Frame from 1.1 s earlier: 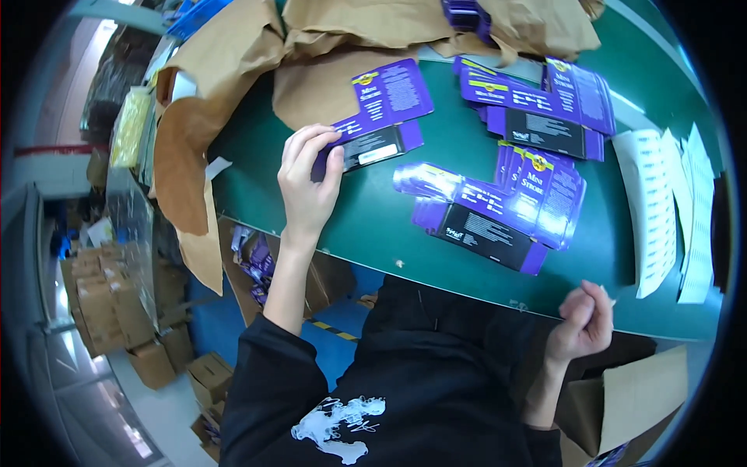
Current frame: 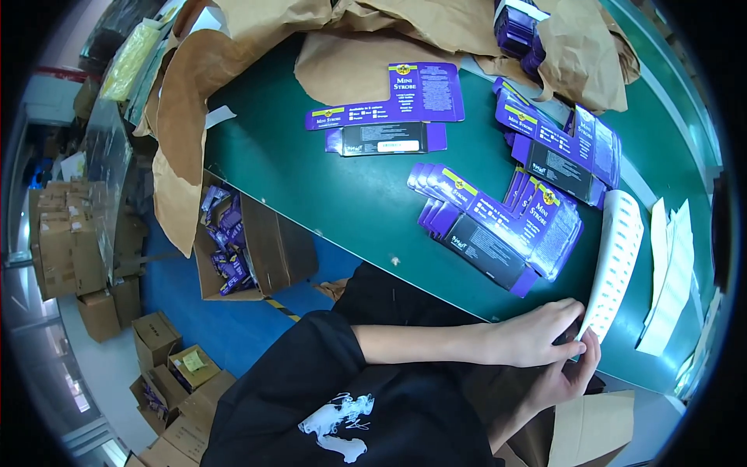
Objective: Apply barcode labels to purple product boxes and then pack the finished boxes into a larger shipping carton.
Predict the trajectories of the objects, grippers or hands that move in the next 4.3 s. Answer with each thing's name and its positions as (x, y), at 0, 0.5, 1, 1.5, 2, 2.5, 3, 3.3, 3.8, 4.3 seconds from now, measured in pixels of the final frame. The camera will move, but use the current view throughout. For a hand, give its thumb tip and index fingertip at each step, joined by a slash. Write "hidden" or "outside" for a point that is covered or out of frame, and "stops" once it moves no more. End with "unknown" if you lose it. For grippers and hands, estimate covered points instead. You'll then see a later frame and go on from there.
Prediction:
white barcode label sheet: (615, 259) (621, 269) (621, 274) (619, 272) (620, 277) (624, 277) (618, 293) (628, 293) stops
small white barcode label: hidden hidden hidden hidden hidden hidden (594, 344) (593, 334) (575, 323) hidden
left hand: (577, 350)/(582, 322) (566, 337)/(568, 326) (564, 348)/(570, 337) (564, 337)/(565, 335) (551, 334)/(555, 334) (549, 325)/(547, 327) (553, 323)/(549, 323) (558, 320)/(552, 322) (559, 306)/(555, 311) (556, 307)/(555, 308)
right hand: (573, 341)/(592, 332) (562, 350)/(580, 335) (566, 345)/(581, 333) (561, 346)/(577, 336) (558, 341)/(568, 335) (565, 330)/(568, 327) (599, 346)/(598, 339) (598, 341)/(597, 335) (578, 331)/(584, 330) (570, 321)/(576, 320)

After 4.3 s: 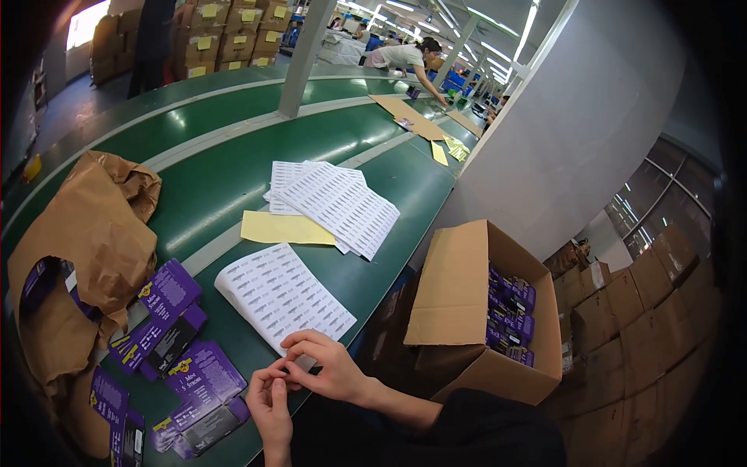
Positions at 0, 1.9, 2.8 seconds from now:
left hand: (277, 377)/(281, 375) (297, 384)/(279, 374) (296, 384)/(279, 371)

